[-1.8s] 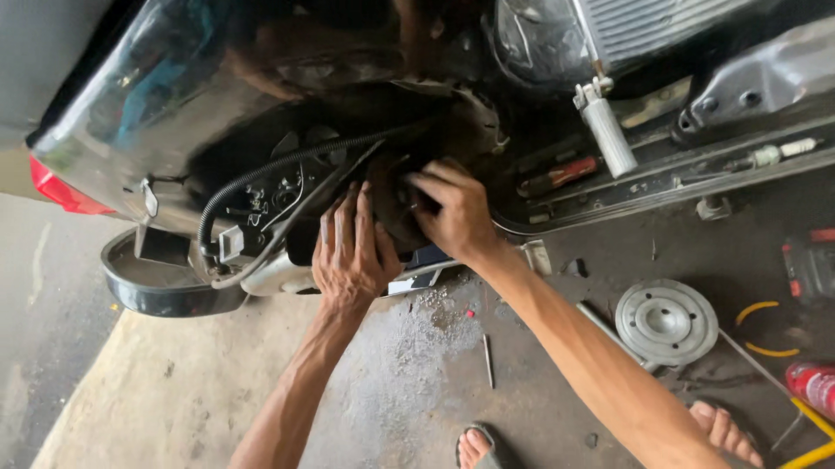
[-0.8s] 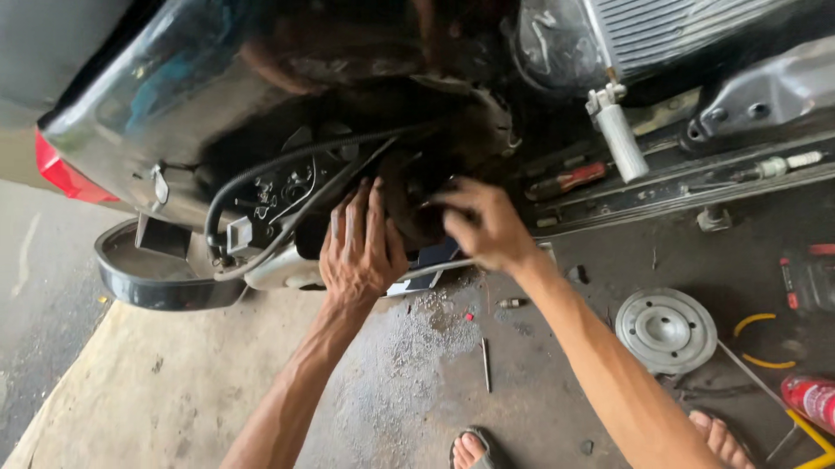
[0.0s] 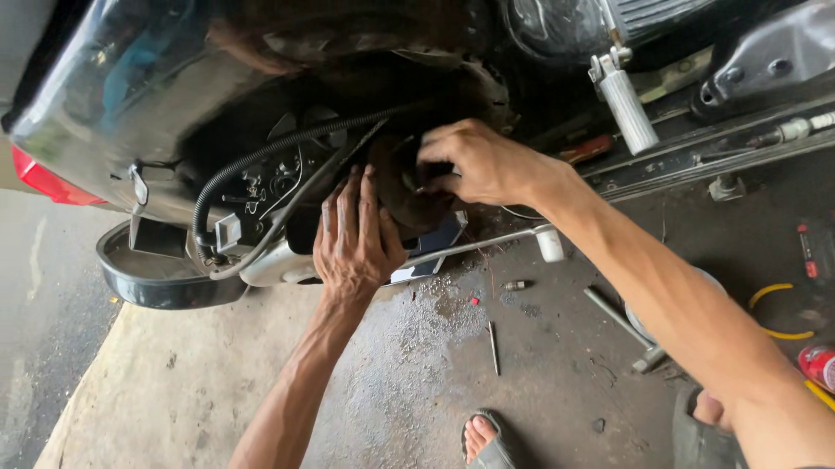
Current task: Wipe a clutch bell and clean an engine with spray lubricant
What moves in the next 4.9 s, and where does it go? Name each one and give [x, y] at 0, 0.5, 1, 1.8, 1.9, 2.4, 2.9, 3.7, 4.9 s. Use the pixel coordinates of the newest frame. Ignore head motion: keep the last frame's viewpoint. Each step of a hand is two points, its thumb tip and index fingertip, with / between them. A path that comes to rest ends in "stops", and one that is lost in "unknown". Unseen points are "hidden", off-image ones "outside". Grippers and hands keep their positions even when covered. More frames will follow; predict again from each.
right hand: [427, 187]/[410, 173] [413, 189]/[402, 168] [410, 182]/[396, 162] [402, 174]/[401, 162] [411, 192]/[405, 180] [407, 169]/[407, 162] [403, 185]/[408, 176] [398, 181]/[401, 177] [400, 178]/[405, 172]

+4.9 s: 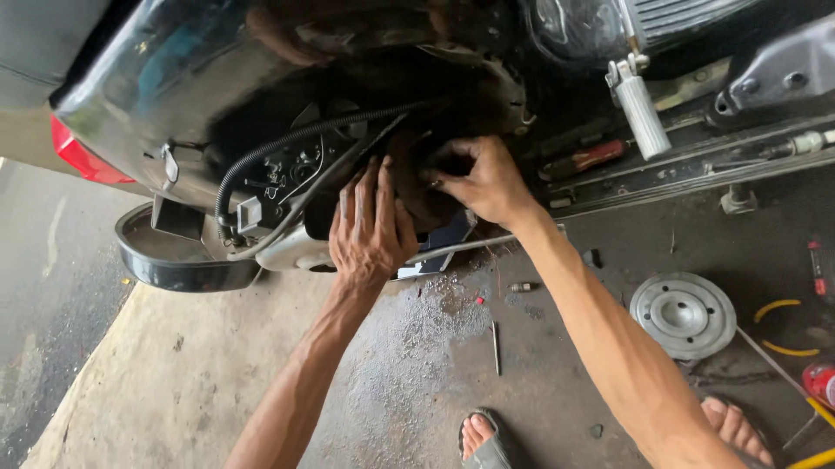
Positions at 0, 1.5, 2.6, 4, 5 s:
small dark wiping pad: [451, 164] [444, 161] [443, 171] [443, 161] [576, 178]
left hand: [395, 202]/[389, 157] [394, 199]/[387, 155] [394, 200]/[390, 156] [396, 199]/[388, 156] [423, 214]/[416, 175]
right hand: [418, 171]/[424, 166] [438, 152]/[428, 148] [447, 163]/[431, 158] [430, 160]/[426, 152] [559, 177]/[553, 169]

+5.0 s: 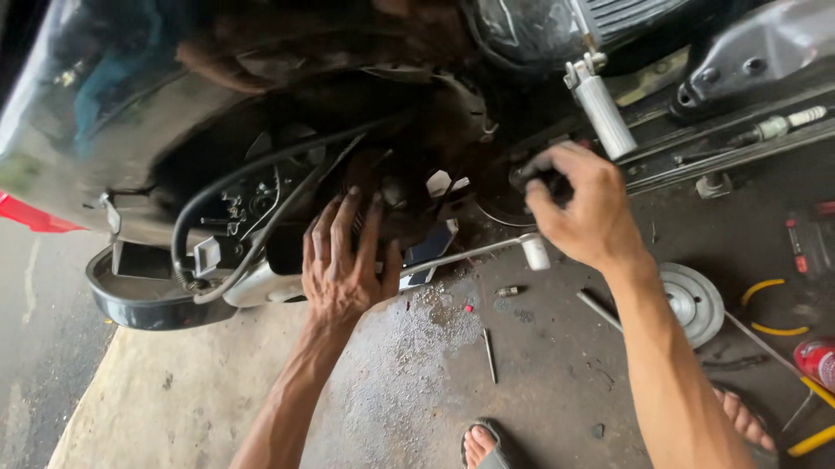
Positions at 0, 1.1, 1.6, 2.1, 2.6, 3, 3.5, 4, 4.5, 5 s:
red spray lubricant can with straw: [817, 362] [817, 362] [817, 362] outside [747, 342] [578, 305] [559, 327] [557, 334] [562, 334] [568, 341]
small dark wiping pad: [548, 184] [480, 192] [568, 161] stops
left hand: [392, 239]/[380, 200] [412, 239]/[383, 197] [420, 234]/[397, 196] [580, 264]/[578, 223] [708, 411]/[719, 291] [592, 345]/[568, 292] [389, 271]/[321, 207] [396, 256]/[332, 198] [397, 257]/[334, 201] [398, 260]/[335, 205]
right hand: [529, 187]/[523, 178] [466, 187]/[462, 181] [643, 197]/[665, 189] outside [754, 343]/[734, 322] [550, 341]/[563, 252] [541, 311]/[539, 289] [530, 317]/[531, 291] [535, 319]/[536, 296] [523, 334]/[531, 306]

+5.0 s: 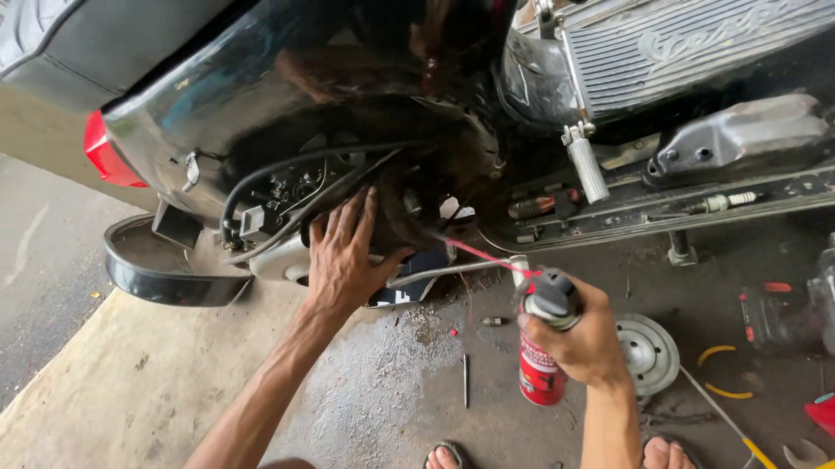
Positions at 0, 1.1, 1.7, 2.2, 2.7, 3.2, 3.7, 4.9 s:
red spray lubricant can with straw: [545, 343] [541, 322] [540, 300] [636, 332] [700, 295] [701, 278] [709, 266] [709, 266]
small dark wiping pad: [564, 205] [564, 205] [564, 205] [564, 205] [564, 205] [564, 205] [613, 219] [440, 205]
left hand: [414, 249]/[375, 191] [414, 248]/[378, 194] [414, 247]/[379, 194] [406, 246]/[371, 190] [444, 251]/[425, 196] [461, 254]/[458, 211] [454, 242]/[448, 201] [397, 197]/[391, 172]
right hand: [509, 326]/[518, 304] [508, 295]/[519, 278] [508, 274]/[514, 250] [654, 293]/[656, 273] [723, 280]/[733, 273] [702, 255]/[737, 256] [591, 220]/[606, 202] [435, 192]/[429, 191]

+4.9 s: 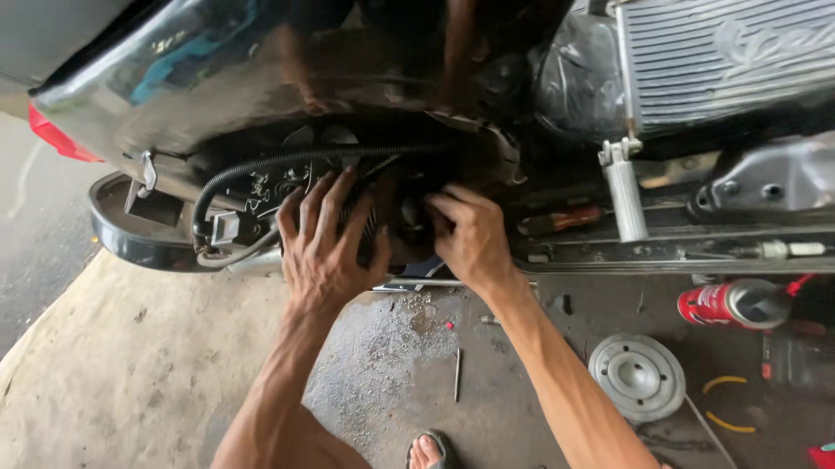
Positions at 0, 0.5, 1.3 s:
small dark wiping pad: [434, 215] [420, 218] [413, 215]
left hand: [380, 224]/[374, 196] [374, 209]/[370, 190] [374, 206]/[368, 187]

